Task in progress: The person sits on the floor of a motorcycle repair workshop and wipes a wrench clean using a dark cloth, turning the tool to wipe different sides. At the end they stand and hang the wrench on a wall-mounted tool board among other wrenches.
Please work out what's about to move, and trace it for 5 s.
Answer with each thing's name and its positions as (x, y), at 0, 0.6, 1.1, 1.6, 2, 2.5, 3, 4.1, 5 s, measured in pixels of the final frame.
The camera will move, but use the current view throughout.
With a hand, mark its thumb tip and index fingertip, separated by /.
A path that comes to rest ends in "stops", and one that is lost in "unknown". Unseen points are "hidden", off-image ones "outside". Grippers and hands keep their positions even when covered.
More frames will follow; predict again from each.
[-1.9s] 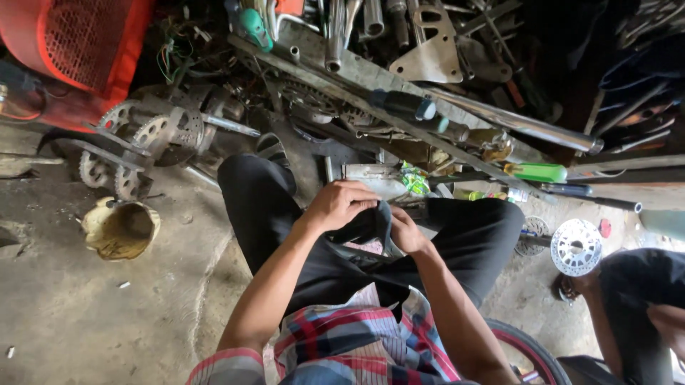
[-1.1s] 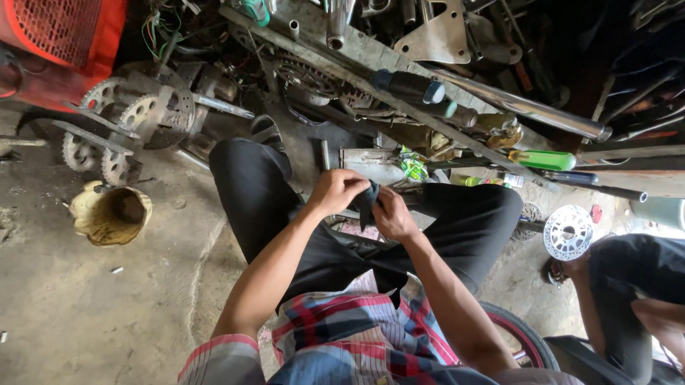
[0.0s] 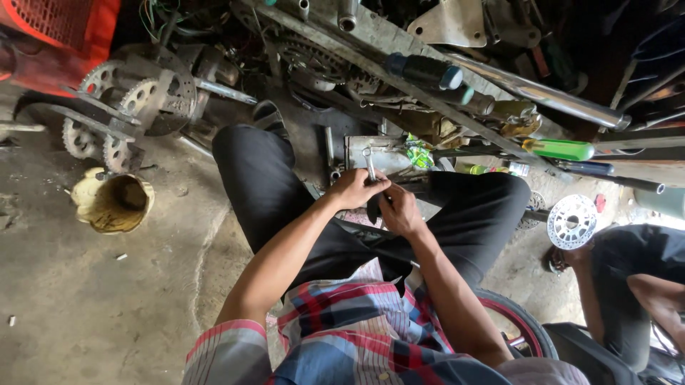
silver combination wrench: (371, 169) (383, 176) (381, 177) (380, 178) (377, 177) (376, 172) (366, 155) (384, 167) (375, 158)
dark blue-grey cloth: (375, 202) (369, 210) (369, 211) (369, 210) (370, 210) (372, 207) (384, 185) (391, 189) (397, 186)
left hand: (388, 186)/(385, 183) (390, 190)/(376, 192) (388, 188)/(374, 191) (387, 188)/(374, 191) (386, 185)/(372, 192) (389, 182)/(376, 184) (384, 162)/(376, 170) (393, 169)/(397, 171) (377, 152)/(390, 160)
right hand: (380, 194)/(376, 193) (259, 301)/(215, 271) (186, 376)/(146, 356) (203, 367)/(155, 337) (205, 350)/(151, 330) (240, 299)/(189, 295) (398, 190)/(396, 183) (386, 190)/(388, 181) (428, 175)/(417, 176)

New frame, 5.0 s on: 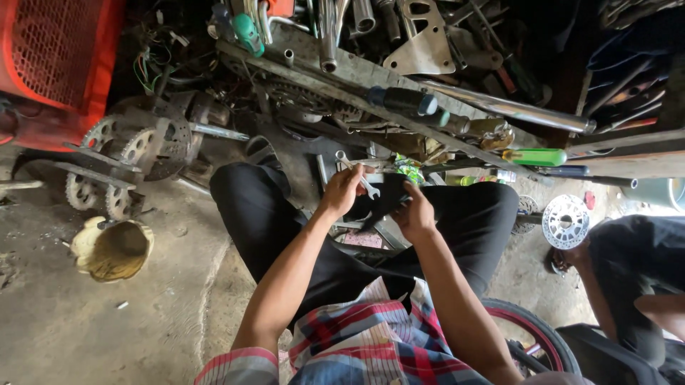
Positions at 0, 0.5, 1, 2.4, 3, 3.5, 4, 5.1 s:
dark blue-grey cloth: (383, 198) (379, 203) (372, 210) (372, 207) (381, 192) (377, 201) (380, 197) (362, 199)
left hand: (358, 168)/(372, 174) (367, 175)/(370, 179) (373, 179)/(375, 178) (370, 182)/(373, 182) (358, 172)/(363, 171) (348, 172)/(351, 161) (359, 177)/(359, 176) (345, 174)/(348, 174)
right hand: (411, 184)/(400, 186) (396, 194)/(384, 194) (383, 206)/(374, 206) (372, 206)/(384, 204) (383, 193)/(395, 195) (400, 192)/(392, 187) (393, 186)/(385, 188) (367, 195)/(374, 194)

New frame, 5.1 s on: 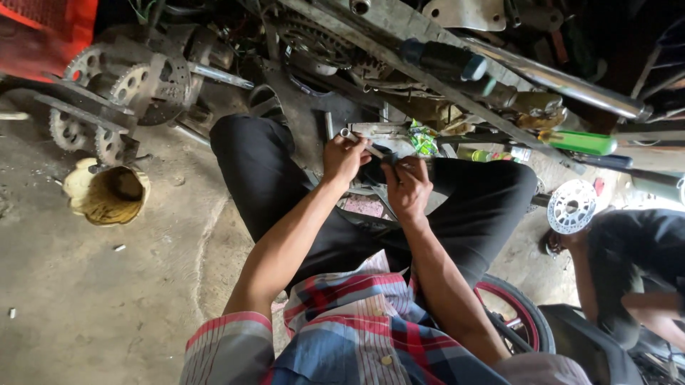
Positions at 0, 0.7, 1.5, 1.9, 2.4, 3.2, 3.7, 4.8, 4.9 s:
silver combination wrench: (365, 145) (374, 148) (386, 168) (403, 145) (384, 165) (376, 168) (381, 173) (389, 158) (390, 163)
dark blue-grey cloth: (380, 168) (387, 163) (372, 208) (384, 174) (400, 150) (403, 146) (414, 154) (408, 147) (408, 145)
left hand: (364, 138)/(367, 139) (377, 151)/(374, 150) (385, 166)/(389, 154) (382, 175)/(374, 173) (372, 186)/(368, 191) (369, 186)/(357, 195) (362, 182)/(362, 201) (375, 166)/(376, 192) (376, 169)/(374, 195)
right hand: (386, 163)/(393, 164) (391, 162)/(394, 167) (392, 196)/(379, 201) (384, 169)/(375, 172) (404, 145)/(396, 148) (406, 146)/(405, 131) (420, 142)/(413, 138) (407, 146)/(395, 151) (415, 143)/(401, 143)

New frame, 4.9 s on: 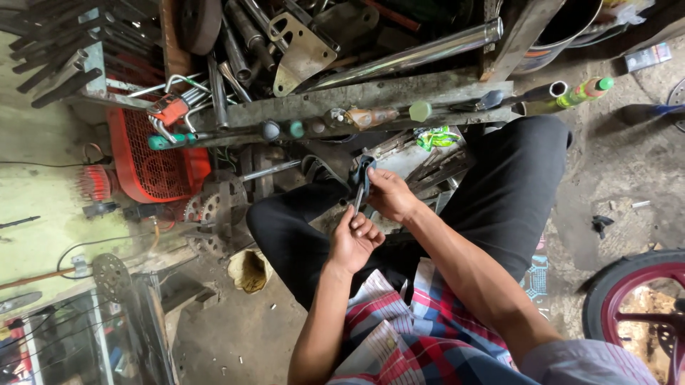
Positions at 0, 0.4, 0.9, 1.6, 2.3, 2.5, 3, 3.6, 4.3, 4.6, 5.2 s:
silver combination wrench: (359, 196) (352, 202) (356, 198) (359, 203) (348, 212) (350, 210) (347, 208) (344, 217) (333, 225) (333, 229) (324, 210)
dark blue-grey cloth: (364, 175) (378, 171) (360, 186) (361, 188) (360, 196) (363, 192) (362, 181) (353, 184) (346, 208) (353, 210) (364, 198)
left hand: (349, 206)/(354, 226) (339, 214)/(339, 235) (350, 213)/(359, 230) (356, 217)/(366, 235) (326, 217)/(328, 242) (336, 218)/(338, 241) (337, 222)/(351, 238) (336, 223)/(346, 237) (322, 221)/(328, 242) (320, 227)/(323, 235) (310, 220)/(316, 237)
right hand: (369, 170)/(357, 177) (369, 172)/(360, 176) (362, 177)/(354, 187) (361, 180)/(351, 186) (366, 179)/(353, 184) (366, 186)/(353, 186) (359, 183)/(356, 191) (354, 204)/(350, 197) (348, 215)/(342, 202) (362, 211)/(356, 208) (366, 192)/(362, 188)

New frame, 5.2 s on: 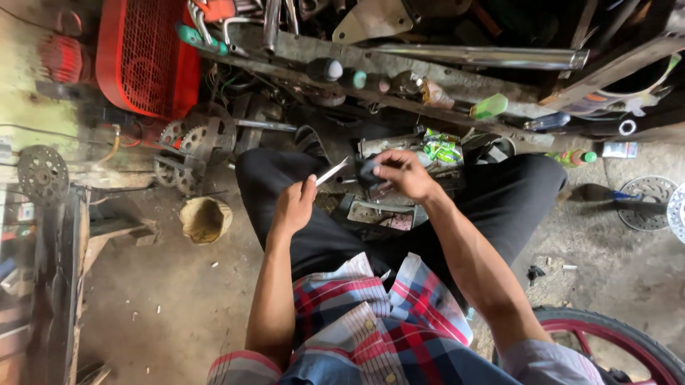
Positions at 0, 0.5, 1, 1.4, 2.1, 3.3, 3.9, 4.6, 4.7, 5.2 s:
silver combination wrench: (330, 173) (332, 171) (360, 163) (350, 153) hidden (358, 170) (361, 169) (344, 176) (343, 173) (331, 180)
dark blue-grey cloth: (371, 173) (373, 176) (360, 182) (352, 193) (364, 167) (376, 155) (380, 154) (370, 161) (371, 161) (363, 171)
left hand: (313, 178)/(312, 197) (311, 176)/(317, 199) (340, 165)/(342, 184) (331, 159)/(340, 176) (342, 164)/(344, 179) (358, 182)/(357, 193) (347, 180)/(342, 197) (331, 189)/(333, 203) (326, 184)/(329, 200) (317, 180)/(319, 196)
right hand: (376, 168)/(372, 164) (370, 171)/(366, 164) (358, 179)/(357, 178) (359, 181)/(352, 187) (360, 170)/(356, 171) (370, 152)/(364, 155) (378, 147)/(377, 148) (374, 152)/(374, 147) (372, 154)/(373, 150) (364, 175)/(361, 165)

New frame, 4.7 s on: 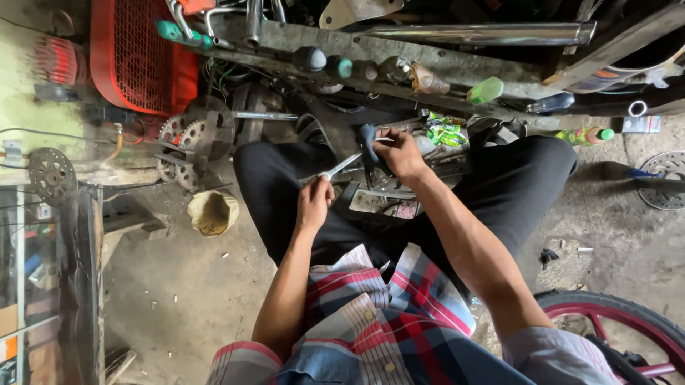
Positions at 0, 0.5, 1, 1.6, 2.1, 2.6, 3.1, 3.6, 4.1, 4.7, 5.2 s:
silver combination wrench: (342, 165) (330, 172) (324, 162) (358, 174) (366, 173) (361, 164) (368, 167) (356, 149) (332, 154) (338, 153) (322, 161)
dark blue-grey cloth: (371, 151) (363, 162) (360, 169) (378, 147) (379, 147) (376, 161) (380, 158) (369, 159) (363, 169) (366, 151) (356, 165)
left hand: (326, 176)/(330, 192) (316, 173)/(319, 189) (309, 151)/(314, 166) (363, 196)/(367, 189) (370, 188)/(369, 208) (360, 180)/(361, 200) (359, 177)/(369, 192) (342, 171)/(352, 182) (315, 140)/(324, 137) (327, 150)/(325, 146) (307, 151)/(308, 156)
right hand: (372, 144)/(373, 139) (364, 166)/(361, 155) (363, 174)/(360, 159) (382, 149)/(387, 137) (379, 141)/(387, 137) (368, 150)/(361, 154) (377, 140)/(368, 144) (359, 155)/(355, 157) (352, 173)/(348, 173) (358, 156)/(366, 127) (358, 172)/(344, 159)

